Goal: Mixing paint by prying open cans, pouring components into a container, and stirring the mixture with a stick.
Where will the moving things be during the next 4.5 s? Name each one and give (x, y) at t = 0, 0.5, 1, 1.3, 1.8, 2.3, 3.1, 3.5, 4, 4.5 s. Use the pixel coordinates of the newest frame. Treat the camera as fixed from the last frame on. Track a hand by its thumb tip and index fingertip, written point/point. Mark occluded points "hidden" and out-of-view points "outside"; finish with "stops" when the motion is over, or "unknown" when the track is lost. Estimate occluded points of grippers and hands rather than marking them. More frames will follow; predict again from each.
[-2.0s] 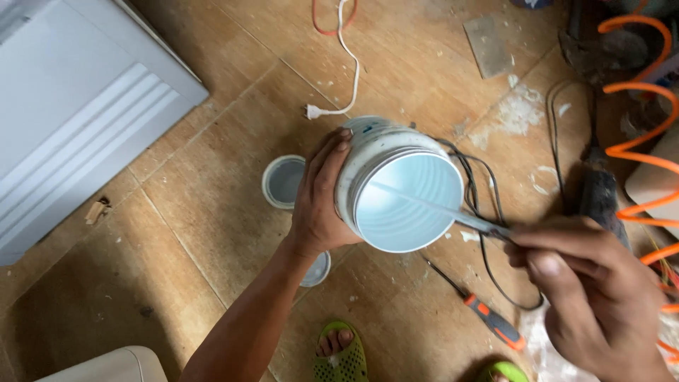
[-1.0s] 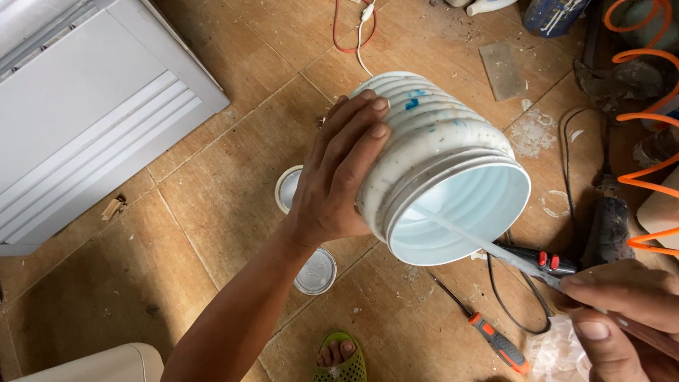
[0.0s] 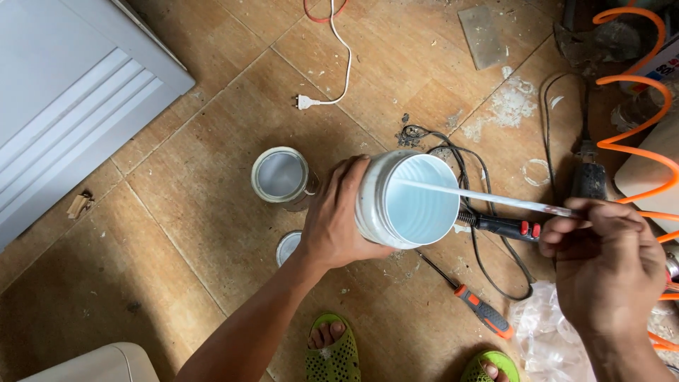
white ribbed plastic jar: (405, 198) (405, 194) (415, 201) (417, 204) (405, 210) (402, 211) (411, 215) (415, 219) (408, 224) (391, 200)
thin paint-coated stirring stick: (499, 199) (511, 213) (506, 218) (506, 221) (507, 221) (441, 247) (470, 213) (456, 245) (463, 242) (420, 205)
left hand: (396, 238)/(367, 156) (400, 238)/(354, 152) (416, 241)/(361, 156) (413, 240)/(364, 159) (411, 242)/(365, 171) (396, 240)/(364, 172) (404, 245)/(373, 173) (405, 251)/(378, 177) (405, 257)/(374, 183) (411, 235)/(352, 186)
right hand: (601, 213)/(584, 209) (639, 230)/(623, 232) (633, 239)/(622, 239) (630, 233)/(619, 241) (575, 254)/(577, 226) (477, 266)/(464, 250) (492, 241)/(485, 224) (488, 259)/(471, 244) (492, 250)/(477, 239) (466, 225)/(479, 189)

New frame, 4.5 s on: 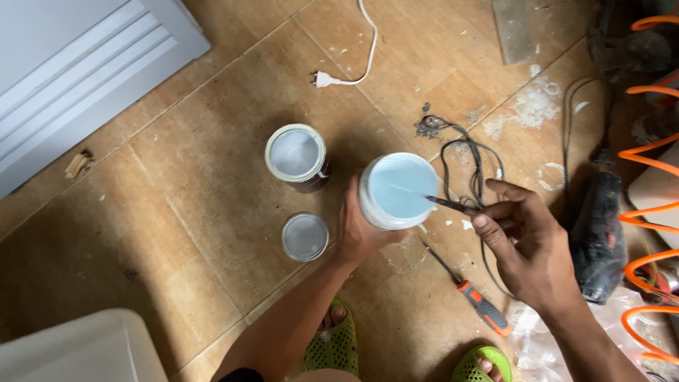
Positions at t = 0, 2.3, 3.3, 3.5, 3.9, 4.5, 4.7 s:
thin paint-coated stirring stick: (437, 199) (403, 210) stops
clear plastic bottle: hidden (288, 92) (308, 98) (308, 101) (315, 110) (341, 117) (344, 112)
blue and white bottle cap: hidden outside (239, 89) (253, 95) (260, 110) (168, 112) (173, 121)
left hand: (413, 229)/(357, 174) outside (247, 89)/(250, 84) (257, 99)/(256, 86) (267, 118)/(265, 93) (158, 105)/(190, 105) (165, 114)/(187, 115)
right hand: (477, 222)/(491, 187) (273, 132)/(260, 57) (313, 123)/(291, 71) (311, 124)/(290, 76) (317, 130)/(299, 86) (342, 137)/(315, 101) (345, 140)/(318, 101)

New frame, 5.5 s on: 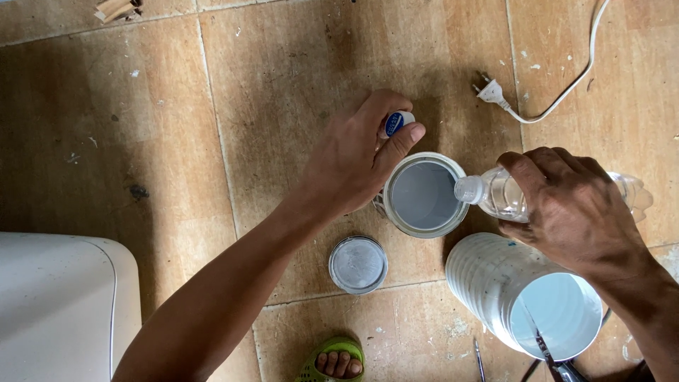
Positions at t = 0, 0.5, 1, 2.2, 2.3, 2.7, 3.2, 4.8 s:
clear plastic bottle: (552, 195) (553, 197) (555, 198) outside outside outside outside outside
blue and white bottle cap: (398, 124) (399, 128) (405, 132) outside outside outside hidden outside
left hand: (418, 127)/(407, 113) (419, 133)/(409, 118) (425, 138)/(415, 117) outside outside outside unknown
right hand: (511, 222)/(511, 159) (512, 225)/(510, 162) (512, 229)/(513, 165) outside outside outside outside outside

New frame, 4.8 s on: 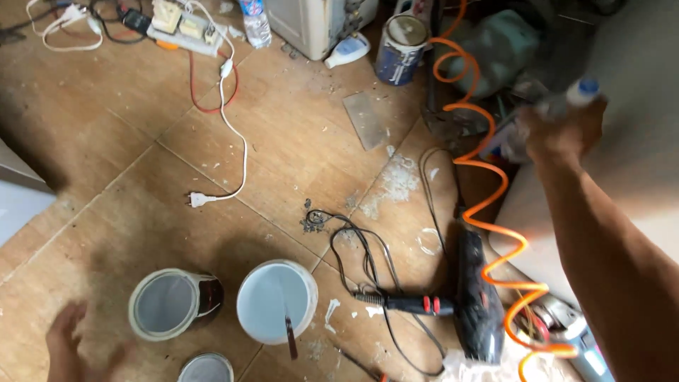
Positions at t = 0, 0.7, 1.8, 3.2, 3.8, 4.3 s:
thin paint-coated stirring stick: (289, 324) (289, 324) (347, 289) (306, 296) (286, 280) (224, 321)
small open metal paint can: (174, 303) (194, 284) (212, 321) (254, 306) (242, 291) (198, 349)
left hand: (130, 348)/(76, 311) (234, 305)/(189, 293) (247, 311)/(181, 274) (263, 310)/(220, 254) (252, 301)/(199, 238) (243, 355)/(187, 308)

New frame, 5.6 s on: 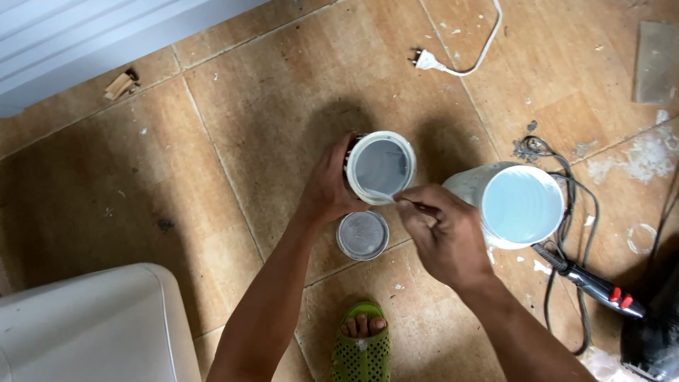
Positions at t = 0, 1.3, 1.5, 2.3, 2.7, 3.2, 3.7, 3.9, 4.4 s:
thin paint-coated stirring stick: (390, 198) (404, 173) (419, 151) (414, 153) (409, 150) (388, 153) (405, 151) (391, 169) (406, 147)
small open metal paint can: (379, 168) (366, 141) (368, 134) (380, 161) (384, 166) (381, 166) (382, 166) (380, 165) (387, 157)
left hand: (380, 201)/(356, 134) (347, 153)/(358, 88) (360, 167)/(350, 87) (393, 202)/(360, 152) (387, 209)/(361, 150) (386, 208)/(358, 147) (385, 208)/(357, 147) (384, 207)/(357, 146) (390, 202)/(365, 140)
right hand: (407, 202)/(403, 201) (426, 180)/(416, 183) (441, 164)/(435, 163) (416, 151)/(420, 153) (412, 147)/(418, 149) (403, 155)/(400, 157) (407, 150)/(412, 163) (405, 165)/(408, 173) (420, 151)/(421, 148)

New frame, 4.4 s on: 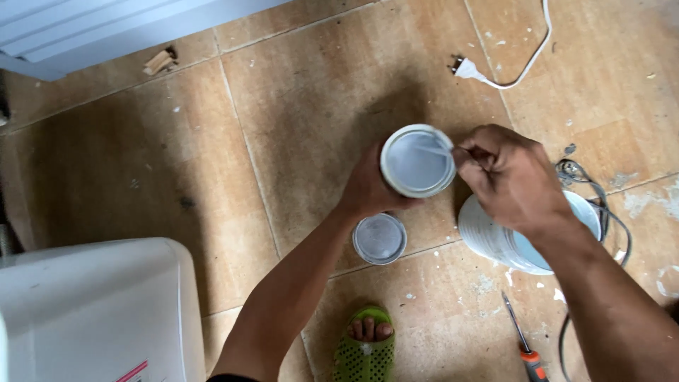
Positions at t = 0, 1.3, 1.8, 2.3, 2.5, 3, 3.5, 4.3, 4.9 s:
thin paint-coated stirring stick: (446, 153) (433, 165) (426, 178) (433, 190) (448, 182) (456, 186) (461, 156) (442, 159) (467, 157)
small open metal paint can: (417, 162) (406, 137) (410, 134) (406, 151) (406, 154) (414, 161) (423, 165) (411, 139) (414, 135)
left hand: (415, 208)/(396, 142) (419, 172)/(380, 96) (435, 169)/(388, 94) (417, 196)/(380, 116) (420, 200)/(389, 122) (411, 194)/(396, 122) (423, 209)/(407, 135) (415, 172)/(386, 98) (407, 172)/(390, 92)
right hand: (461, 159)/(461, 156) (453, 166)/(447, 170) (456, 198)/(452, 200) (463, 183)/(461, 182) (456, 192)/(456, 191) (461, 190)/(469, 205) (469, 119)/(473, 143) (453, 148)/(459, 157) (479, 151)/(481, 160)

